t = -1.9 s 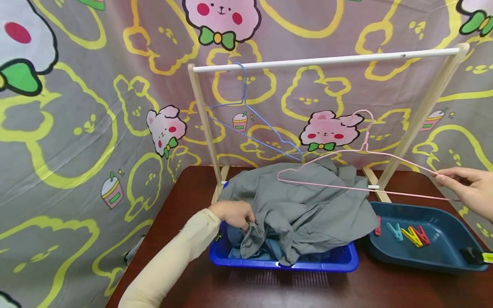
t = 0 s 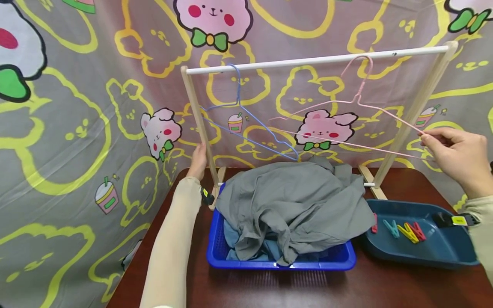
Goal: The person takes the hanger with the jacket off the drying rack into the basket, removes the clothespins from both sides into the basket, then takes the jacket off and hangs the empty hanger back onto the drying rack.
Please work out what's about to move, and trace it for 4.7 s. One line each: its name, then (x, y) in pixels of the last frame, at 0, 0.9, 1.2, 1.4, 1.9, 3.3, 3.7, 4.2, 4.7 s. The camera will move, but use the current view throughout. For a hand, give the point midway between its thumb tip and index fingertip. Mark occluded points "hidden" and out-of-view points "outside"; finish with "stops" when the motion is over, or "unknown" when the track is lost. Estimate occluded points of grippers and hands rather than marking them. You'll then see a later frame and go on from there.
pink wire hanger: (354, 122) (345, 102) (339, 107) (336, 108) (324, 114) (320, 116) stops
left hand: (206, 143) (205, 144) (205, 143) (205, 143) (206, 144) (209, 169) (233, 178) (244, 181) (250, 180)
right hand: (423, 134) (404, 117) (398, 116) (395, 116) (382, 121) unknown

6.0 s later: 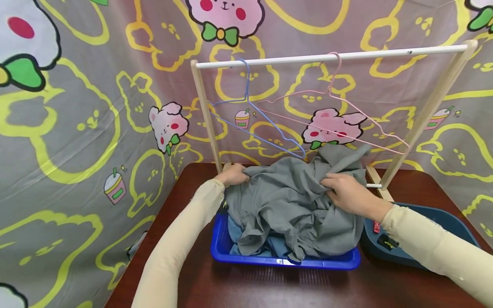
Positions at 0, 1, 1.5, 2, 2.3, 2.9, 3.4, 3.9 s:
left hand: (245, 180) (289, 199) (287, 213) (280, 214) (268, 183) (274, 176) (280, 176) (273, 172)
right hand: (326, 191) (309, 229) (311, 208) unknown

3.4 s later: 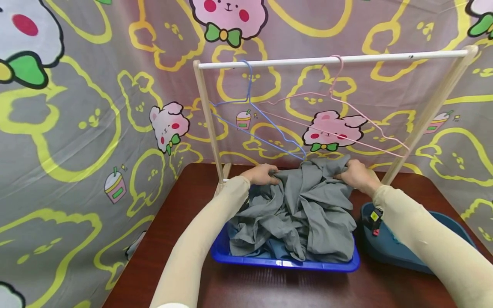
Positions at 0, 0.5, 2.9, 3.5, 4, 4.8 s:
grey jacket: (299, 210) (297, 211) (297, 216) (296, 215) (293, 217) (289, 221)
left hand: (281, 178) (273, 173) (292, 182) (281, 179) (272, 197) (275, 223)
right hand: (336, 173) (328, 188) (333, 185) (330, 177) (316, 191) (302, 225)

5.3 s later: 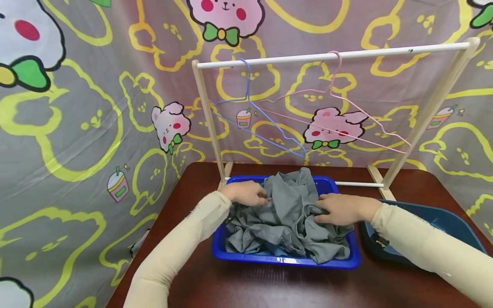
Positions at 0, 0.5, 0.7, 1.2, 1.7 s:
left hand: (267, 205) (285, 210) (278, 217) (273, 224) (268, 222)
right hand: (313, 214) (344, 215) (331, 207) (294, 215) (303, 238)

